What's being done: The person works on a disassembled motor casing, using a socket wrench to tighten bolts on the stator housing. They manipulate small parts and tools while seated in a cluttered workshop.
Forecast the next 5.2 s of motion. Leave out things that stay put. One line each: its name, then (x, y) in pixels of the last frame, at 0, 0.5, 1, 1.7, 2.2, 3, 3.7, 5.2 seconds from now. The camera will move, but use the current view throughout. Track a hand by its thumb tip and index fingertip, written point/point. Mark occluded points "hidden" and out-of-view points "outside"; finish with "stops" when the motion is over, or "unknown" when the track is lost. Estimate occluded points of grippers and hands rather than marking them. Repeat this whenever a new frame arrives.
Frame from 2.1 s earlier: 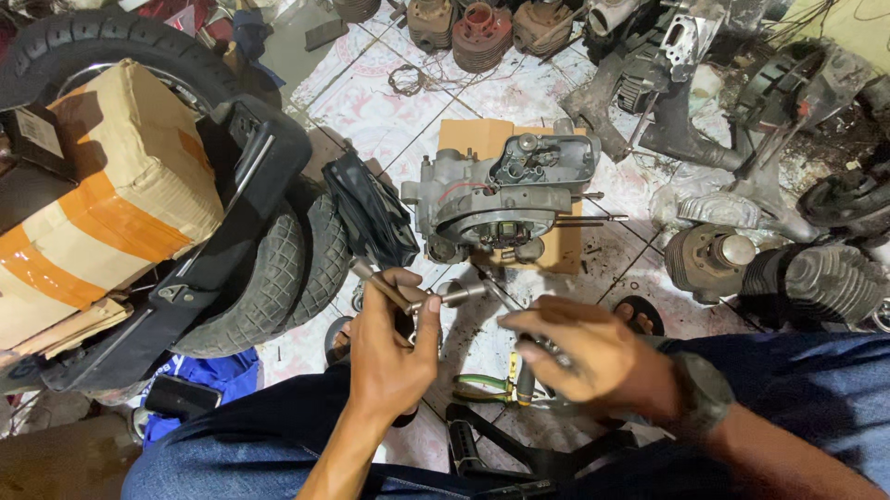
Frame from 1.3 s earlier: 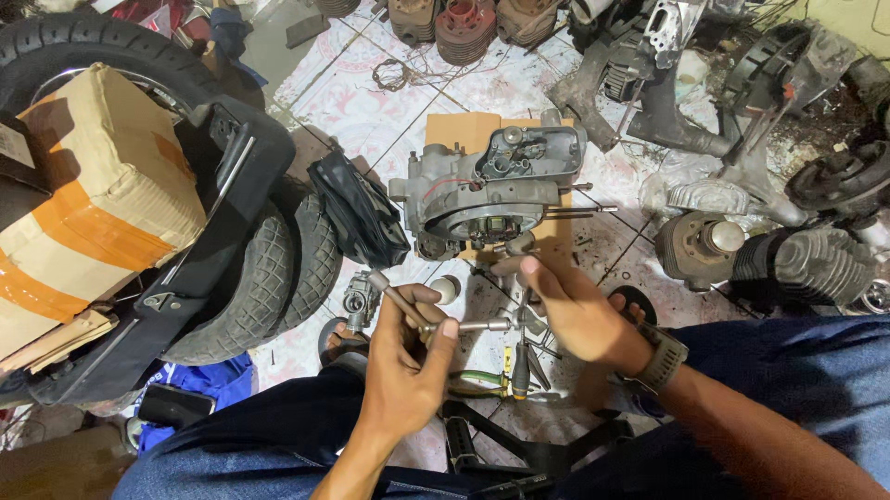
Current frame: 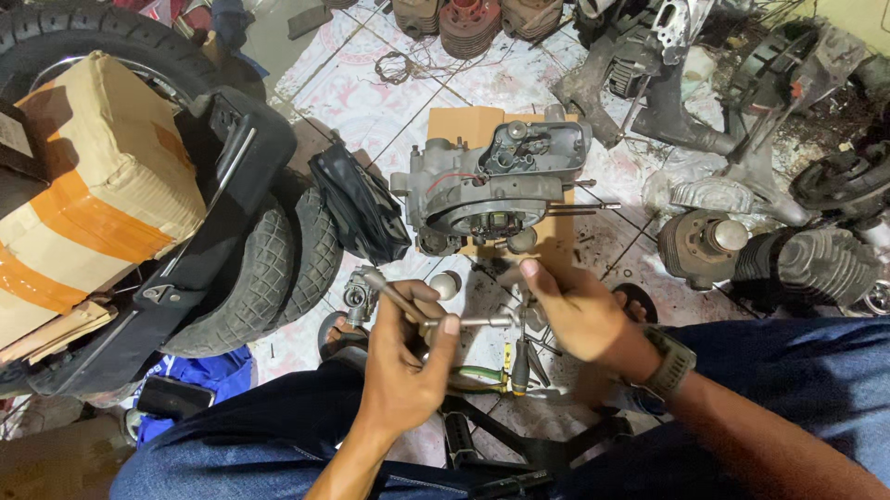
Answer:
Y-shaped socket wrench: (423, 321) (387, 303) (437, 331) (431, 320) (437, 321) (431, 320) (425, 331) (423, 329)
slim silver wrench: (524, 300) (489, 296) (531, 304) (520, 302) (519, 296) (509, 292) stops
left hand: (449, 318)/(434, 298) (412, 295)/(388, 283) (467, 335)/(450, 316) (455, 322)/(433, 306) (454, 317)/(437, 304) (449, 313)/(431, 300) (453, 325)/(425, 330) (443, 323)/(411, 333)
right hand: (527, 266)/(501, 282) (511, 345)/(503, 317) (541, 260)/(534, 286) (534, 319)/(533, 294) (529, 275)/(507, 273) (522, 305)/(512, 295) (521, 311)/(500, 294) (517, 319)/(509, 327)

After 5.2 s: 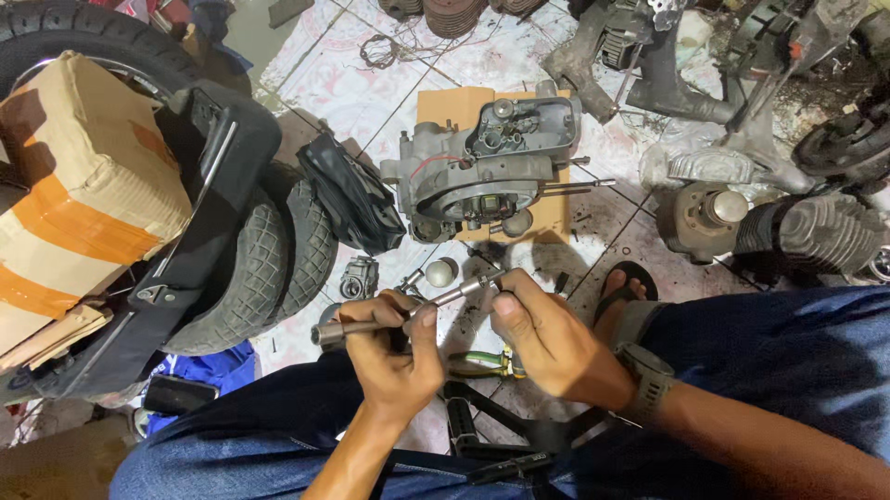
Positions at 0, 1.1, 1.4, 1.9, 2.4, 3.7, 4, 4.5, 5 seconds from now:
Y-shaped socket wrench: (405, 318) (419, 311) (418, 311) (420, 312) (416, 322) (417, 307) (389, 300) (443, 297) (446, 293)
slim silver wrench: (496, 282) (496, 288) (495, 286) (497, 286) (501, 286) (537, 270) (585, 256) (599, 197) (581, 205)
left hand: (425, 312)/(392, 323) (437, 302)/(418, 308) (436, 301)/(416, 306) (438, 300)/(419, 305) (438, 312)/(417, 310) (437, 292)/(414, 298) (405, 283)/(385, 292) (453, 306)/(447, 298) (460, 309)/(451, 298)
right hand: (501, 303)/(496, 312) (510, 291)/(497, 279) (514, 292)/(498, 276) (513, 293)/(499, 280) (513, 295)/(498, 278) (512, 271)/(491, 274) (561, 246)/(550, 253) (554, 205)/(555, 215) (533, 221)/(540, 208)

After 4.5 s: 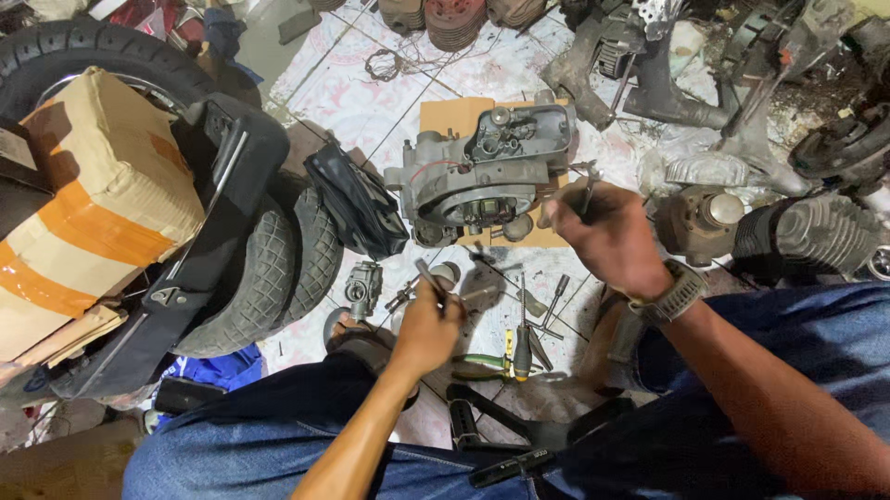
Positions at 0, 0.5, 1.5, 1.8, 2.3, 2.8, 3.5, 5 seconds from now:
Y-shaped socket wrench: (444, 296) (446, 293) (482, 306) (478, 309) (483, 319) stops
slim silver wrench: (587, 194) (570, 202) (509, 291) stops
grey motor casing with stator: (481, 172) (481, 172) (481, 172) (481, 172) (481, 172) (481, 172) (485, 159) (455, 140)
left hand: (453, 304)/(448, 297) (460, 310)/(452, 299) (480, 322)/(474, 322) (478, 319)/(472, 321) (477, 297)/(466, 295) (412, 192)/(417, 190) (413, 177)/(421, 189) (373, 110)/(376, 137)
right hand: (547, 204)/(549, 214) (527, 220)/(534, 208) (515, 298)/(508, 290) (514, 293)/(511, 287) (521, 276)/(530, 271) (570, 183)/(563, 195) (556, 167)/(556, 177) (539, 122)/(541, 116)

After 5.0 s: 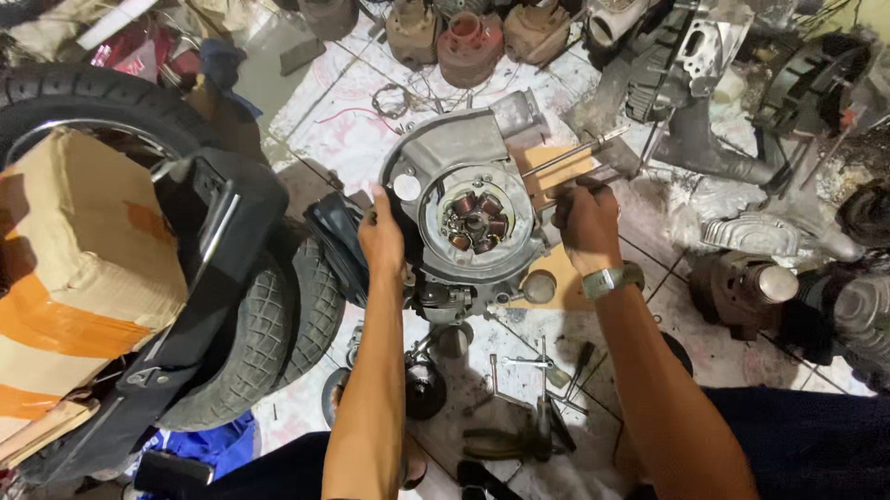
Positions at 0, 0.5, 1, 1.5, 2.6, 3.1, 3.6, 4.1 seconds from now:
grey motor casing with stator: (470, 212) (462, 202) (462, 196) stops
left hand: (376, 188)/(379, 206) (412, 245)/(363, 214) stops
right hand: (566, 191)/(567, 182) (553, 195)/(542, 175) (549, 253)/(556, 231) (496, 307)/(495, 300) (472, 278)/(481, 288) (471, 277)/(480, 285) stops

